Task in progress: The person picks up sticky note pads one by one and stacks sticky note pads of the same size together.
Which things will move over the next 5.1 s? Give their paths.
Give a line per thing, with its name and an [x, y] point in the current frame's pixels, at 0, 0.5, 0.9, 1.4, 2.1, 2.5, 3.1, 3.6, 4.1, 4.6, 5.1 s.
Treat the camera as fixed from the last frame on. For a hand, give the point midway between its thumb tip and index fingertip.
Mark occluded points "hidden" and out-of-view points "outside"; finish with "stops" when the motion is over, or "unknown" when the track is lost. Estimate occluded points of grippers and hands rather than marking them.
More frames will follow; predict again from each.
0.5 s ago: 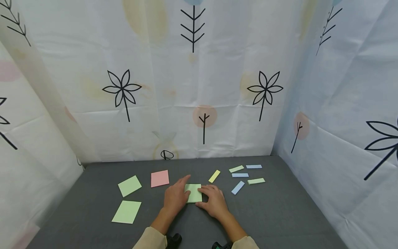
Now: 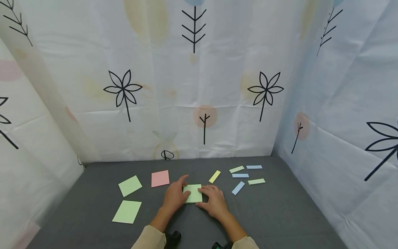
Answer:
pink square sticky note pad: [160, 178] [160, 178] [160, 178] [160, 178] [162, 178] [162, 178] [166, 183] stops
left hand: [188, 185] [187, 186] [187, 185] [176, 184] [161, 180] [159, 181] [163, 186] [165, 189] stops

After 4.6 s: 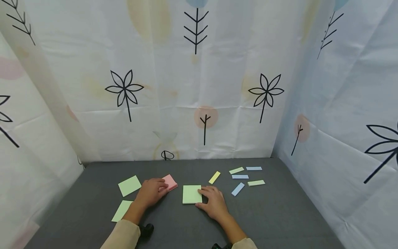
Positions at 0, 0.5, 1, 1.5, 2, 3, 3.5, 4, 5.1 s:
pink square sticky note pad: [169, 183] [169, 183] [169, 184] [167, 184] [168, 187] [170, 185] [179, 190] [185, 191] [192, 193]
left hand: [166, 189] [166, 189] [165, 189] [160, 186] [160, 184] [158, 183] [167, 184] [174, 184] [183, 186]

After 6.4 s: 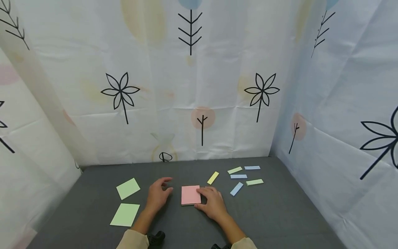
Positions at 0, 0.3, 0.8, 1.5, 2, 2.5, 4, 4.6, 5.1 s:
green square sticky note pad: [128, 189] [128, 189] [128, 189] [130, 187] [137, 187] [151, 187] [162, 190] stops
left hand: [170, 185] [157, 184] [141, 185] [128, 192] [136, 191] [150, 192] [160, 192] stops

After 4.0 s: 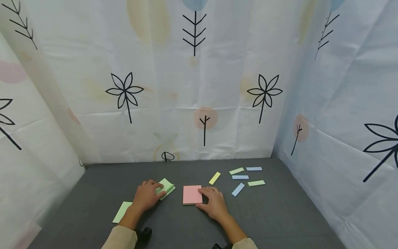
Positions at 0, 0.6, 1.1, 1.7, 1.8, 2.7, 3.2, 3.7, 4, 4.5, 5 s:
green square sticky note pad: [165, 188] [165, 188] [164, 188] [164, 188] [164, 188] [170, 187] [181, 194] [188, 194] [190, 193] stops
left hand: [162, 191] [163, 192] [161, 191] [157, 185] [157, 184] [163, 187] [174, 191] [181, 190] [183, 189] stops

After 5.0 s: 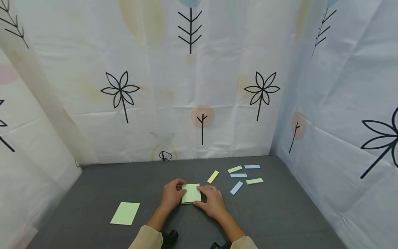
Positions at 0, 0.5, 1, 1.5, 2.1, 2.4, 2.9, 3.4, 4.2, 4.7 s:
green square sticky note pad: [125, 214] [125, 214] [125, 214] [125, 214] [125, 214] [129, 212] [133, 212] [145, 202] [156, 191] [155, 189]
left hand: [184, 188] [182, 189] [171, 193] [156, 201] [137, 212] [133, 214] [136, 213] [148, 202] [158, 192] [158, 191]

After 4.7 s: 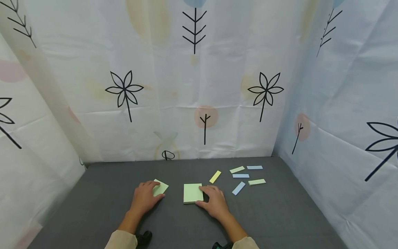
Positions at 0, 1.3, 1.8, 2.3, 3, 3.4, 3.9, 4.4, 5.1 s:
green square sticky note pad: [159, 188] [158, 191] [157, 190] [156, 190] [159, 191] [165, 191] [173, 190] stops
left hand: [160, 190] [156, 189] [154, 193] [150, 193] [150, 190] [155, 189] [163, 188] stops

